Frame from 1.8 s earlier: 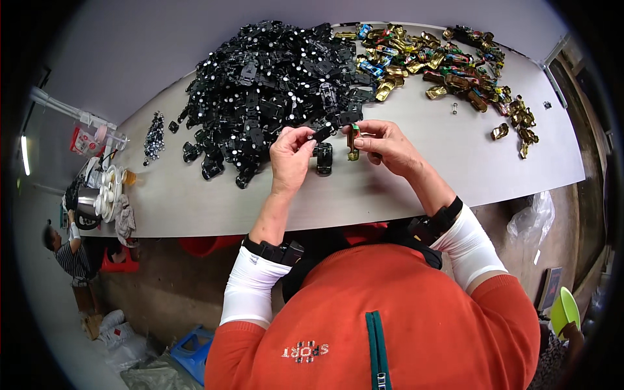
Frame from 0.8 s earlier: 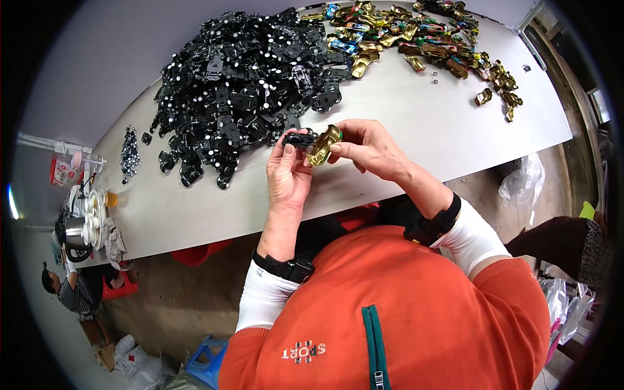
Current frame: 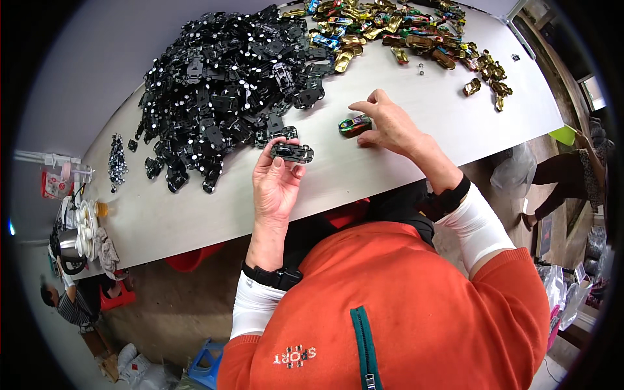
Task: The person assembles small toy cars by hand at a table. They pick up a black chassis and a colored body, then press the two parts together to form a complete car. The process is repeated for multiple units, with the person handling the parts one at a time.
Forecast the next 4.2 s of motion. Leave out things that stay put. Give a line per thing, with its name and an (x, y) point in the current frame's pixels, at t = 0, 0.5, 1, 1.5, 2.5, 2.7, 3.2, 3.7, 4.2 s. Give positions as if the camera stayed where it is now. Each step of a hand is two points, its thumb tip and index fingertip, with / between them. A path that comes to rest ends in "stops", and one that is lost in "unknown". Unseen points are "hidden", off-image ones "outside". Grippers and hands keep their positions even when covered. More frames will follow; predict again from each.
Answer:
black toy car chassis: (293, 152) (292, 155) (292, 155) (290, 157) (300, 163) (302, 165) (313, 164) (300, 158) (290, 163)
green and gold car body: (355, 125) (353, 125) (361, 135) (341, 123) (306, 155) (304, 159) (311, 158) (299, 153) (300, 159)
left hand: (279, 158)/(280, 138) (280, 161)/(281, 140) (279, 162)/(280, 139) (279, 161)/(282, 140) (301, 167)/(295, 144) (303, 167)/(296, 145) (312, 165)/(307, 145) (301, 156)/(299, 149) (284, 161)/(283, 155)
right hand: (363, 133)/(357, 109) (357, 128)/(351, 114) (377, 138)/(358, 123) (343, 129)/(347, 127) (316, 164)/(305, 145) (314, 169)/(299, 148) (320, 172)/(304, 149) (312, 160)/(312, 154) (325, 147)/(318, 154)

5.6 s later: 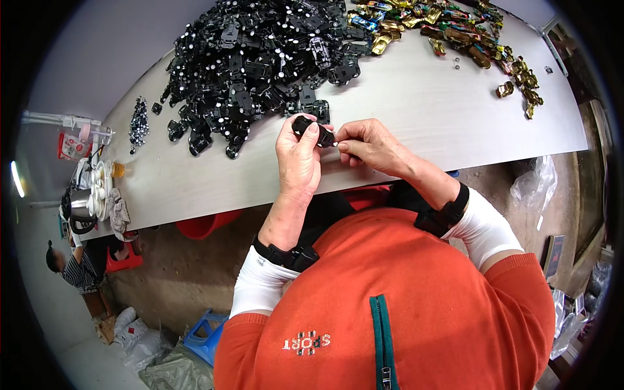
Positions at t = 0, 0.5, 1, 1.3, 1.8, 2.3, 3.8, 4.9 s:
black toy car chassis: (313, 132) (320, 146) (325, 149) (330, 151) (334, 150) (352, 206) hidden hidden
black toy car chassis: (322, 111) (322, 111) (322, 111) (322, 111) (322, 111) (322, 111) (327, 136) (322, 131)
red and white car body: hidden hidden hidden hidden hidden hidden (411, 62) (396, 106)
small dark-handled screwdriver: (341, 145) (350, 146) (347, 150) (364, 146) (391, 139) (416, 134) (442, 84) hidden
left hand: (317, 124)/(314, 117) (325, 148)/(325, 134) (331, 151)/(332, 140) (335, 150)/(336, 142) (337, 148)/(338, 142) (356, 202)/(360, 201) (328, 132)/(327, 118) (314, 132)/(321, 109)
right hand: (342, 144)/(333, 146) (348, 144)/(339, 145) (347, 148)/(342, 151) (347, 145)/(345, 147) (353, 145)/(348, 148) (405, 117)/(399, 122) (428, 60)/(427, 64) (401, 93)/(390, 84)

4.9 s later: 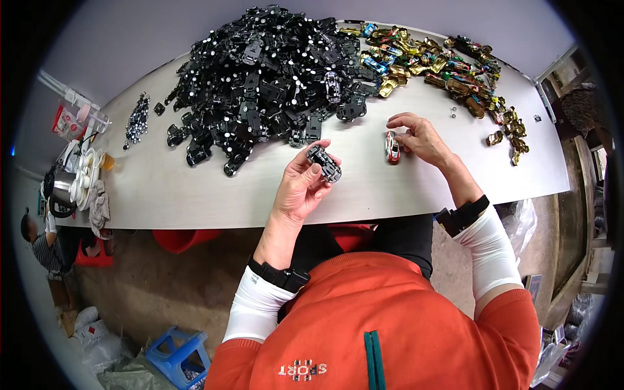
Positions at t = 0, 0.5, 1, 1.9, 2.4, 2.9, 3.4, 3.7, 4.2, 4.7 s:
black toy car chassis: (324, 164) (316, 161) (330, 164) (331, 168) (336, 180) (342, 185) (338, 172) (337, 182) (339, 178) (342, 173)
red and white car body: (392, 147) (386, 146) (403, 143) (345, 161) (340, 177) (344, 180) (349, 172) (346, 180) (345, 173) (346, 171)
small dark-handled screwdriver: hidden hidden hidden hidden hidden hidden hidden (379, 198) (367, 187) (366, 184)
left hand: (316, 163)/(325, 142) (307, 160)/(321, 146) (320, 162)/(326, 145) (330, 171)/(330, 151) (342, 190)/(340, 170) (340, 174)/(336, 167) (340, 168)/(343, 168) (339, 173)/(341, 175) (343, 171)/(343, 171) (347, 169)/(343, 173)
right hand: (398, 135)/(389, 126) (398, 137)/(406, 137) (399, 146)/(406, 140) (348, 171)/(349, 154) (350, 191)/(340, 165) (353, 185)/(350, 168) (384, 177)/(372, 181) (373, 186)/(359, 184) (364, 185)/(353, 182) (365, 185)/(354, 188)

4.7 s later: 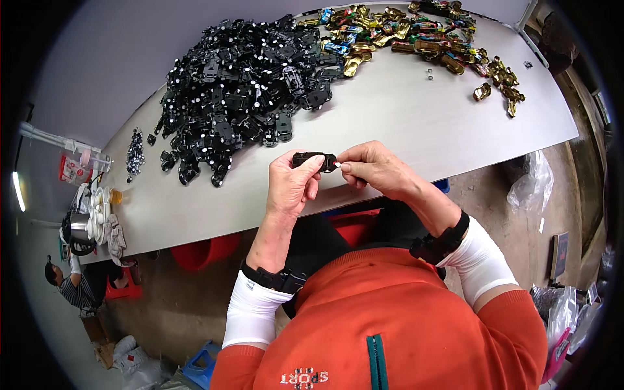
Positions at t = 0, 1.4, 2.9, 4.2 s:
black toy car chassis: (315, 162) (320, 182) (328, 181) hidden
red and white car body: (320, 159) (318, 179) (332, 177) hidden
small dark-handled screwdriver: (344, 168) (363, 172) hidden hidden
left hand: (319, 157)/(317, 161) (331, 183)/(335, 168) (335, 183)/(341, 178) (331, 258)/(337, 238)
right hand: (342, 168)/(333, 174) (361, 173)/(351, 178) (350, 181)/(349, 183) (478, 88)/(479, 85)

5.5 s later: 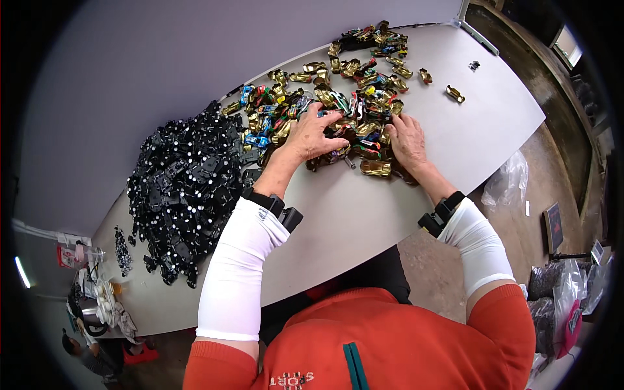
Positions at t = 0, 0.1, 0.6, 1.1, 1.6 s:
pile of colored car bodies: (336, 107) (336, 112) (318, 125) (314, 124) (302, 129)
left hand: (345, 144)/(340, 115) (341, 147)/(335, 122) (288, 180)/(274, 153) (229, 264)/(222, 258) (271, 252)/(267, 246)
right hand: (389, 126)/(395, 113) (383, 131)/(390, 119) (342, 145)/(353, 126) (357, 140)/(356, 125) (300, 202)/(307, 196)

